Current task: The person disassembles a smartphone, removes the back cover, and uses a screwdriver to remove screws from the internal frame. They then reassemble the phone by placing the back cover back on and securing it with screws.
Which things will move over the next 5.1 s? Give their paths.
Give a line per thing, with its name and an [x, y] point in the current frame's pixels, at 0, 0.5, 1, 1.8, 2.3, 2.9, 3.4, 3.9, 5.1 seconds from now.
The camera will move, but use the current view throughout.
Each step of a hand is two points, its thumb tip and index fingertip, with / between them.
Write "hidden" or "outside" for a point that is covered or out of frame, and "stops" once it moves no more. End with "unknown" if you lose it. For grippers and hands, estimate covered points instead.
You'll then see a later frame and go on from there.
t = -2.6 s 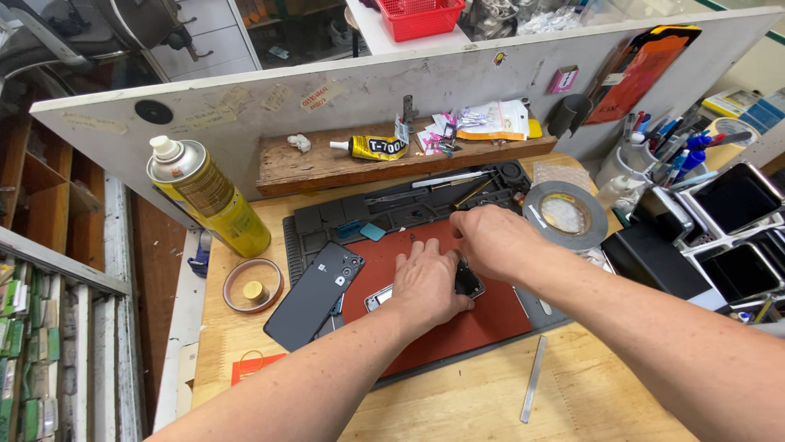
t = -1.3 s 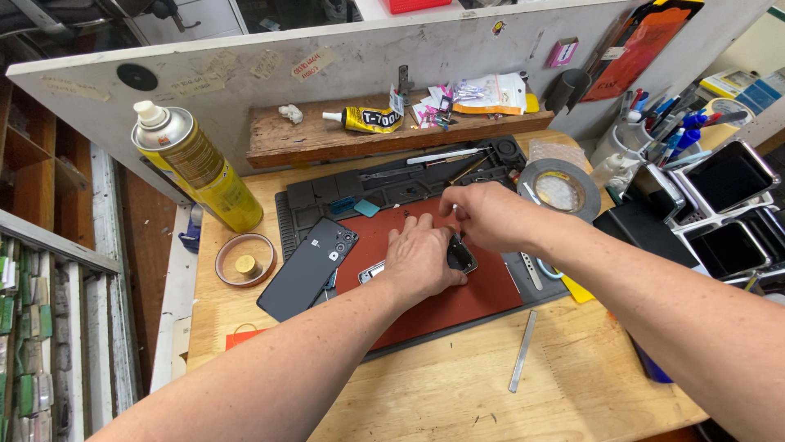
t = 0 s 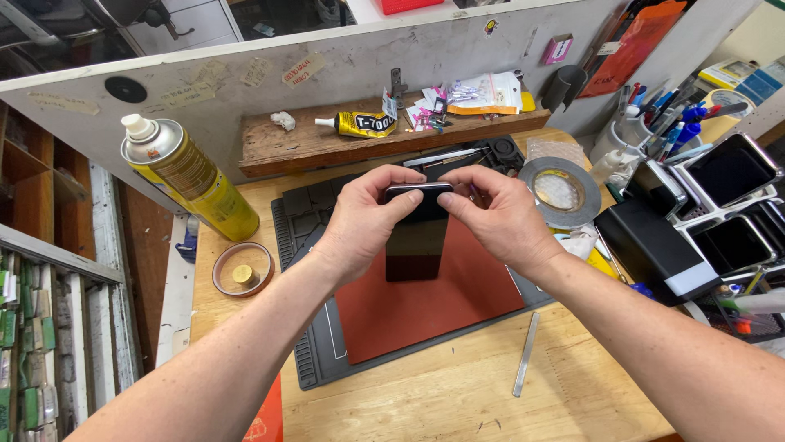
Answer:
smartphone body with exposed internals: [415, 233] [416, 234] [433, 235] [446, 248] [441, 249] [421, 254] [405, 254] [438, 233] [446, 249]
left hand: [420, 196]/[425, 183] [422, 192]/[424, 186] [413, 183]/[416, 175] [449, 244]/[447, 234] [436, 246]/[429, 219] [403, 255]/[392, 229] [374, 251]/[371, 244] [410, 209]/[412, 198] [438, 247]/[432, 226]
right hand: [444, 200]/[441, 189] [437, 195]/[441, 194] [440, 189]/[441, 178] [469, 236]/[470, 221] [457, 236]/[457, 227] [438, 241]/[440, 233] [411, 244]/[411, 234] [422, 197]/[422, 187] [463, 236]/[462, 225]

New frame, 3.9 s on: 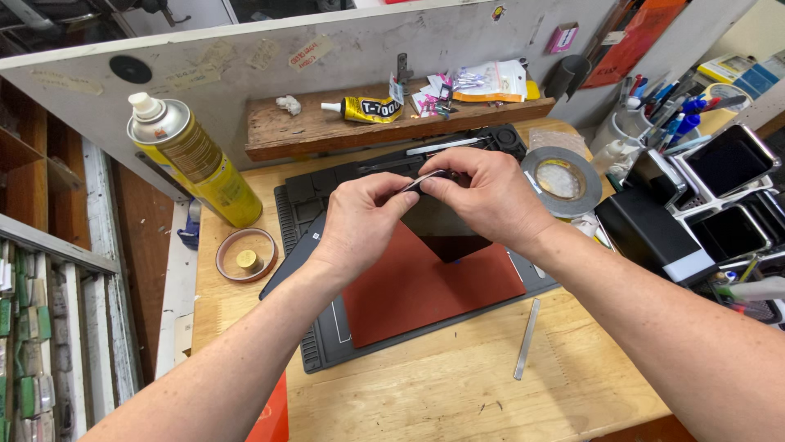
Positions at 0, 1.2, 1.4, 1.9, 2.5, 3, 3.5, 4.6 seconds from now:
smartphone body with exposed internals: [442, 221] [447, 238] [440, 239] [423, 242] [411, 247] stops
left hand: [414, 197]/[415, 186] [440, 236]/[434, 216] [427, 229]/[424, 223] [400, 236]/[396, 225] [392, 235]/[388, 229] [390, 241]/[387, 225] [385, 240]/[381, 240] [399, 241]/[394, 236]
right hand: [426, 184]/[426, 175] [465, 225]/[464, 215] [458, 230]/[457, 216] [450, 231]/[450, 215] [410, 236]/[411, 224] [409, 236]/[413, 228] [397, 236]/[399, 232] [422, 240]/[425, 229]

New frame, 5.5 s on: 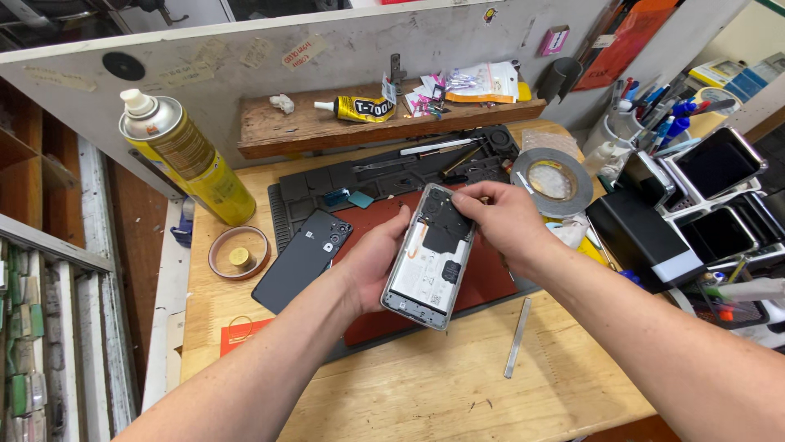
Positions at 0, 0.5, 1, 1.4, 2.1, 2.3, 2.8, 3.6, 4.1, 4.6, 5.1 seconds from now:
smartphone body with exposed internals: [430, 257] [420, 275] [426, 269] [426, 271] [429, 274] [429, 274] [429, 272] [429, 269] [429, 271] [430, 268] [430, 223]
brass precision screwdriver with purple cap: hidden hidden hidden hidden hidden hidden hidden [485, 193] [470, 217] [486, 238] [491, 233]
left hand: [408, 205]/[455, 230] [417, 243]/[422, 250] [433, 261]/[422, 236] [445, 294]/[422, 247] [443, 296]/[421, 254] [441, 296]/[428, 250] [440, 297]/[426, 249] [442, 296]/[432, 245] [442, 297]/[437, 242] [444, 302]/[434, 239] [418, 210]/[426, 196]
right hand: [454, 196]/[448, 197] [461, 237]/[463, 239] [457, 247]/[465, 238] [433, 242]/[463, 229] [444, 240]/[462, 237] [442, 240]/[460, 237] [445, 238]/[456, 237] [514, 165]/[491, 189] [454, 233]/[464, 235] [462, 217]/[470, 221] [438, 225]/[425, 204]

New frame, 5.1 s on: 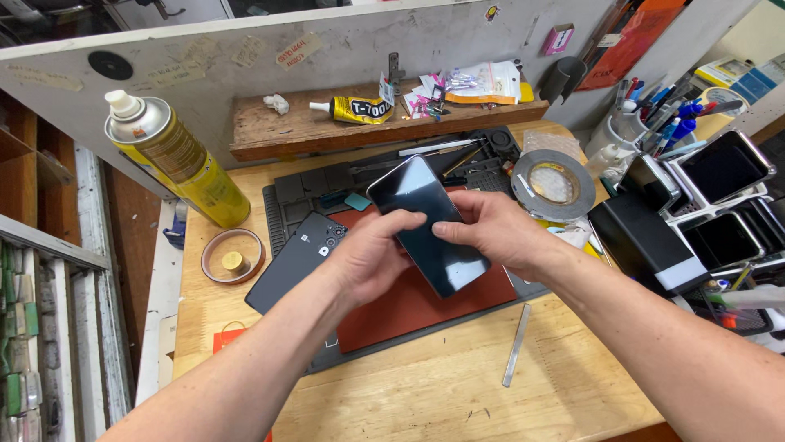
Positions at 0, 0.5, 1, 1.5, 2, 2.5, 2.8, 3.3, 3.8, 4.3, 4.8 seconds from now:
smartphone body with exposed internals: [428, 226] [419, 249] [417, 251] [418, 251] [418, 250] [419, 250] [421, 250] [409, 248] stops
brass precision screwdriver with purple cap: [490, 236] [496, 231] [504, 225] stops
left hand: [416, 213]/[425, 198] [410, 240]/[409, 224] [411, 241]/[412, 234] [410, 240]/[411, 236] [411, 240]/[410, 233] [412, 238]/[412, 233] [409, 242]/[411, 232] [403, 240]/[403, 233] [404, 241]/[404, 235] [403, 241]/[402, 233] [391, 233]/[396, 225]
right hand: [436, 228]/[424, 206] [435, 255]/[435, 240] [425, 245]/[429, 237] [439, 250]/[445, 235] [438, 249]/[436, 227] [436, 245]/[429, 232] [437, 248]/[439, 234] [416, 242]/[421, 228] [415, 244]/[419, 234] [427, 246]/[426, 234] [422, 243]/[423, 228]

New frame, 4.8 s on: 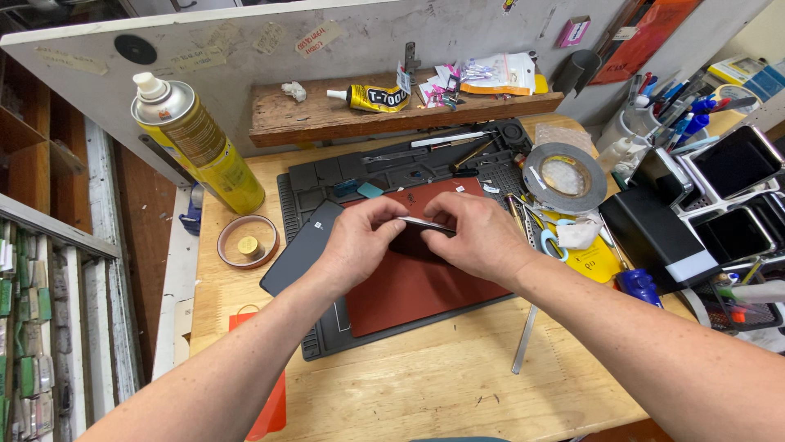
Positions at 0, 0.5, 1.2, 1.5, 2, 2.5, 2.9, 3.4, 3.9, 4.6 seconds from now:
smartphone body with exposed internals: [418, 239] [415, 248] [415, 249] [421, 251] [433, 252] [450, 234] [432, 236] [423, 260] stops
brass precision screwdriver with purple cap: [516, 216] [516, 216] [516, 216] [516, 216] hidden hidden hidden [510, 195] [512, 182] [498, 182]
left hand: [402, 224]/[406, 216] [409, 231]/[408, 227] [403, 240]/[403, 221] [403, 238]/[403, 232] [418, 237]/[419, 231] [409, 211]/[395, 208] [429, 216]/[440, 219] [442, 264]/[419, 223] [404, 215]/[400, 205] [394, 206]/[394, 206]
right hand: [433, 233]/[433, 219] [422, 232]/[425, 224] [426, 243]/[423, 224] [437, 244]/[442, 227] [449, 250]/[454, 227] [465, 235]/[473, 223] [479, 214]/[480, 206] [511, 204]/[521, 205] [496, 186]/[496, 182] [483, 186]/[485, 183]

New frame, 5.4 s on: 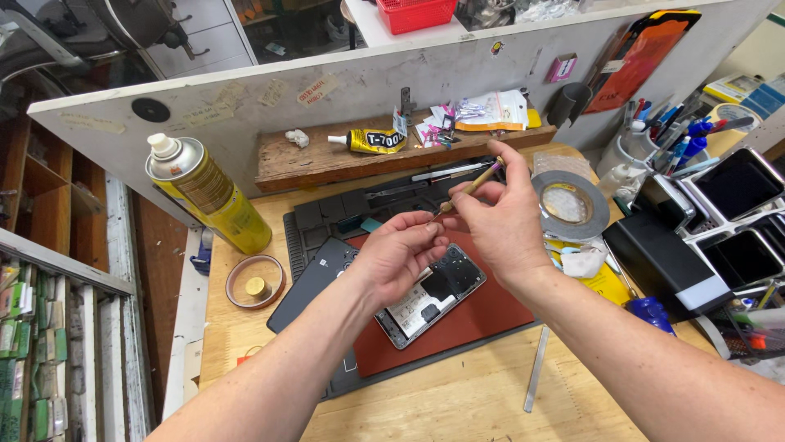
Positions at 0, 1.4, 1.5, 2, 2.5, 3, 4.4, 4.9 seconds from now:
brass precision screwdriver with purple cap: [470, 188] [454, 208] [449, 221] [445, 227] [439, 230] [433, 232] [458, 226] [500, 229]
left hand: [431, 223]/[432, 216] [413, 250]/[433, 209] [413, 262]/[434, 214] [408, 270]/[437, 224] [453, 321]/[424, 270] [451, 320]/[424, 274] [447, 312]/[417, 262] [407, 236]/[405, 233]
right hand: [457, 190]/[488, 143] [446, 216]/[452, 187] [443, 226]/[446, 202] [443, 232]/[440, 208] [437, 239]/[432, 214] [437, 237]/[429, 223] [459, 226]/[452, 208] [502, 224]/[500, 212]

